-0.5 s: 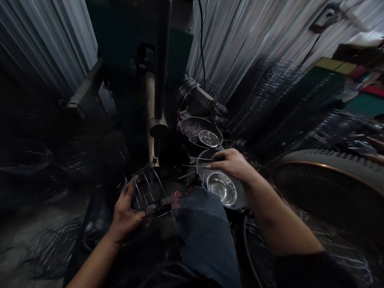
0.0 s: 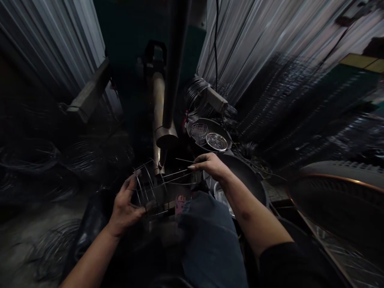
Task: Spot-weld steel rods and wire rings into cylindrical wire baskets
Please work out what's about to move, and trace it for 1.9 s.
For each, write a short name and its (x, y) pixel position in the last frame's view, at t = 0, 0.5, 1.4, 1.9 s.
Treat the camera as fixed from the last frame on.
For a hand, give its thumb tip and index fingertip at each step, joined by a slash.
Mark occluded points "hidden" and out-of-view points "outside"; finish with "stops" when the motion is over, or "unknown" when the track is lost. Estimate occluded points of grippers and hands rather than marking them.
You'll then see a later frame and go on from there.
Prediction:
cylindrical wire basket frame: (150, 188) (150, 182) (151, 180) (150, 185)
bunch of thin steel rods: (181, 170) (179, 165) (177, 161) (185, 159)
left hand: (154, 199)/(140, 170) (153, 191)/(141, 164) stops
right hand: (189, 168)/(193, 168) (187, 161)/(192, 162) (185, 157)/(190, 157) (197, 153)/(198, 152)

